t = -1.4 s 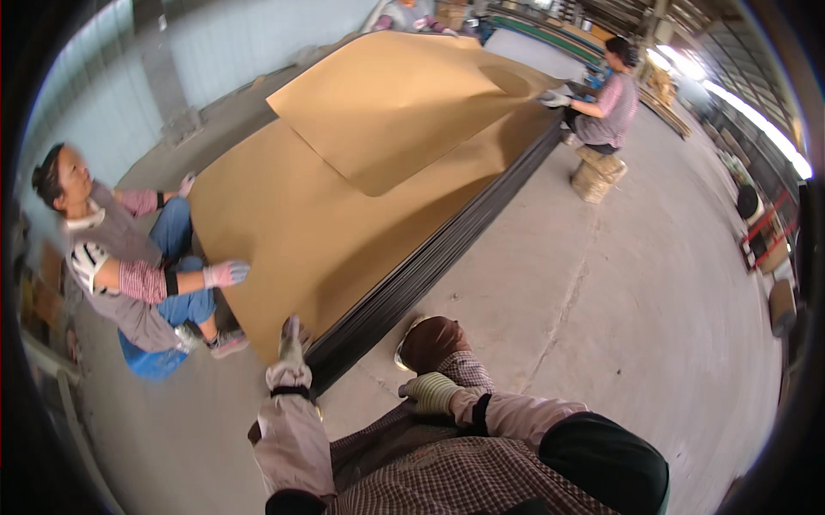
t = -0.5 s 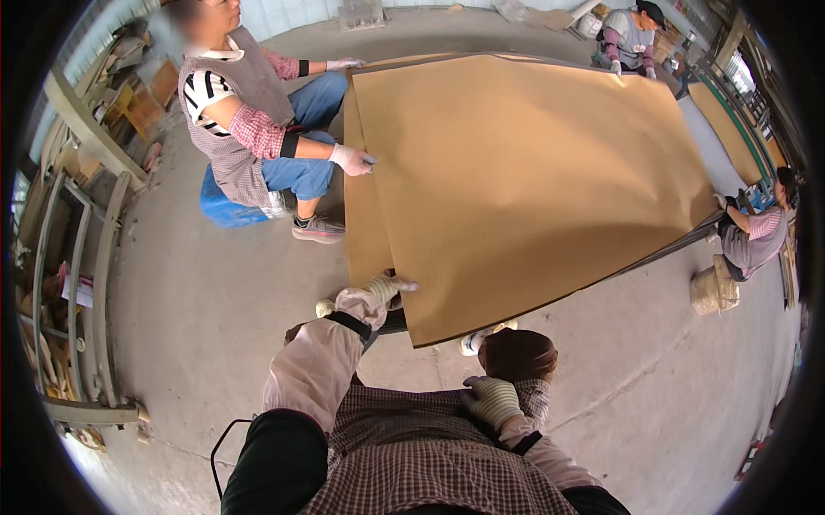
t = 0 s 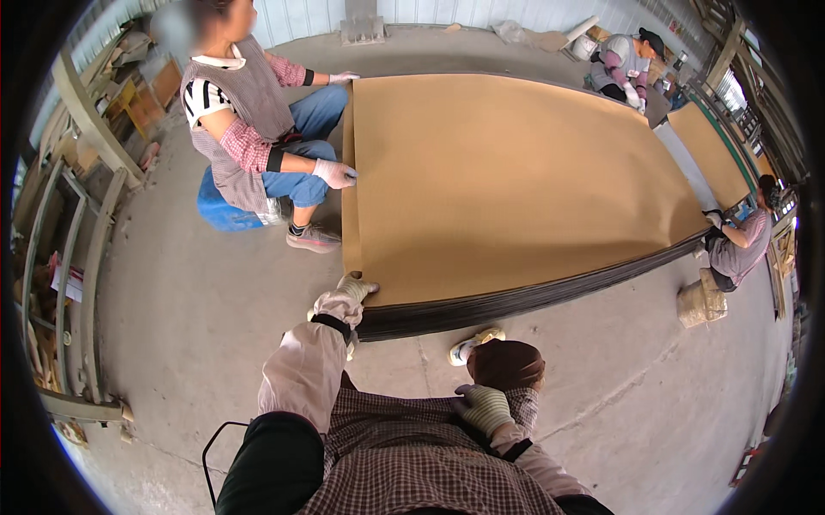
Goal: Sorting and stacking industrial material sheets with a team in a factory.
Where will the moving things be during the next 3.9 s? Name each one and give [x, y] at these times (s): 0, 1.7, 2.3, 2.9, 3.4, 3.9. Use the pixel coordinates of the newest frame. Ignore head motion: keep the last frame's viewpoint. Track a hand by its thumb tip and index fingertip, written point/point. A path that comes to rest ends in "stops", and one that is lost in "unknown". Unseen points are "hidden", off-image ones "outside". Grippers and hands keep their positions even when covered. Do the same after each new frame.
large tan sheet: [516, 187] [707, 261] stops
left hand: [378, 284]/[369, 273] [387, 325]/[383, 289] [393, 298]/[389, 287] [393, 294]/[390, 279] [393, 301]/[396, 283] [396, 310]/[395, 281]

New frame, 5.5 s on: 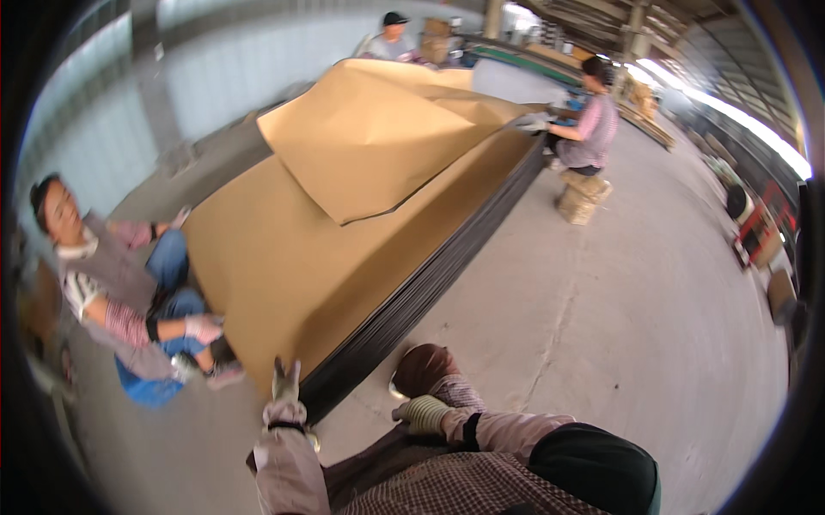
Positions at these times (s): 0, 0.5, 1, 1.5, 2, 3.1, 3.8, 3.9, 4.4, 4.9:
large tan sheet: [380, 133] [380, 133] [325, 230] [340, 228] [392, 208] [379, 211] stops
left hand: [298, 362]/[279, 355] [272, 338]/[277, 347] [271, 369]/[274, 371] [282, 383]/[272, 382] [277, 385]/[255, 378] [306, 404]/[285, 379] stops

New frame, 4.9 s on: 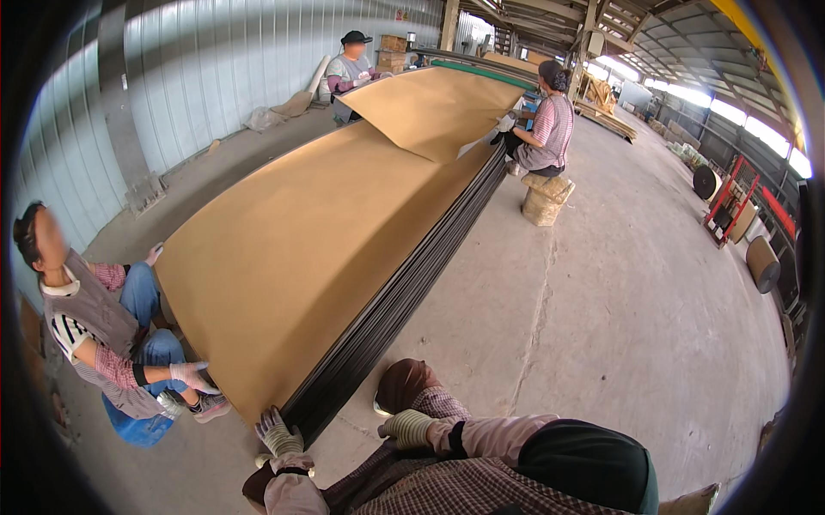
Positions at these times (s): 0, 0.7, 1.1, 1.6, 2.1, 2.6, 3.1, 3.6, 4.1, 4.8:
large tan sheet: [436, 109] [436, 109] [436, 109] [436, 109] [436, 109] [436, 109] [342, 230] stops
left hand: [295, 429]/[270, 407] [295, 430]/[270, 408] [296, 430]/[270, 408] [296, 430]/[271, 408] [296, 424]/[268, 407] [288, 408]/[254, 390] [258, 415]/[250, 409] [256, 424]/[251, 418] [252, 429]/[248, 423] [296, 427]/[274, 409]

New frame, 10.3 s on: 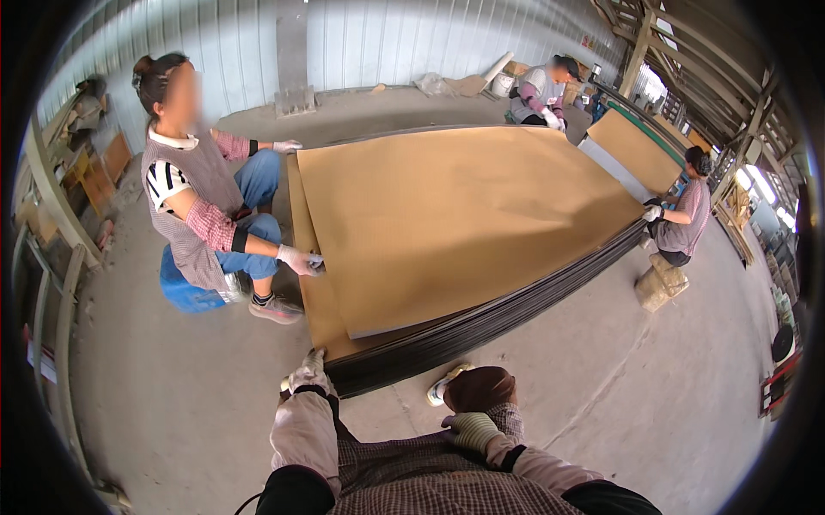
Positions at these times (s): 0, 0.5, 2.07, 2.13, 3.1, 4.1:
large tan sheet: [464, 219] [464, 219] [438, 220] [415, 216] [445, 224] [435, 227]
left hand: [315, 356]/[307, 357] [311, 352]/[305, 362] [313, 341]/[306, 332] [310, 341]/[304, 334] [323, 349]/[311, 338] [308, 342]/[305, 338]

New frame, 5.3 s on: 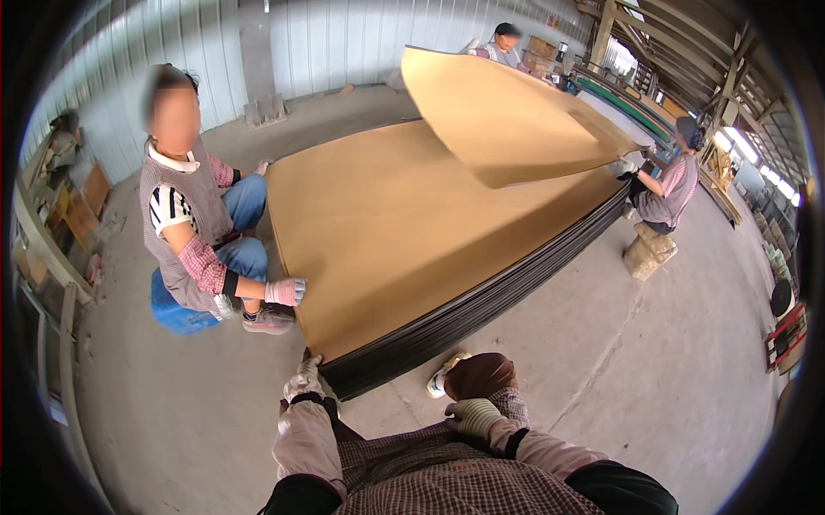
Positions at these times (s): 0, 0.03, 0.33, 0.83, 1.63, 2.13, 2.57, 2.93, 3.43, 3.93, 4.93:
large tan sheet: [516, 118] [516, 118] [516, 118] [516, 118] [516, 118] [516, 118] [516, 118] [516, 118] [516, 118] [414, 220] [424, 217]
left hand: [323, 358]/[312, 369] [323, 358]/[312, 369] [321, 350]/[320, 353] [296, 371]/[310, 366] [300, 377]/[312, 371] [324, 383]/[317, 376] [325, 368]/[326, 372] [316, 358]/[318, 361] [307, 352]/[299, 342] [369, 346]/[350, 329] [334, 351]/[318, 343]
right hand: [451, 421]/[452, 413] [451, 422]/[452, 413] [452, 420]/[454, 412] [453, 422]/[454, 411] [455, 420]/[455, 409] [453, 416]/[452, 409] [681, 163]/[674, 157] [503, 397]/[500, 387] [479, 415]/[485, 409] stops

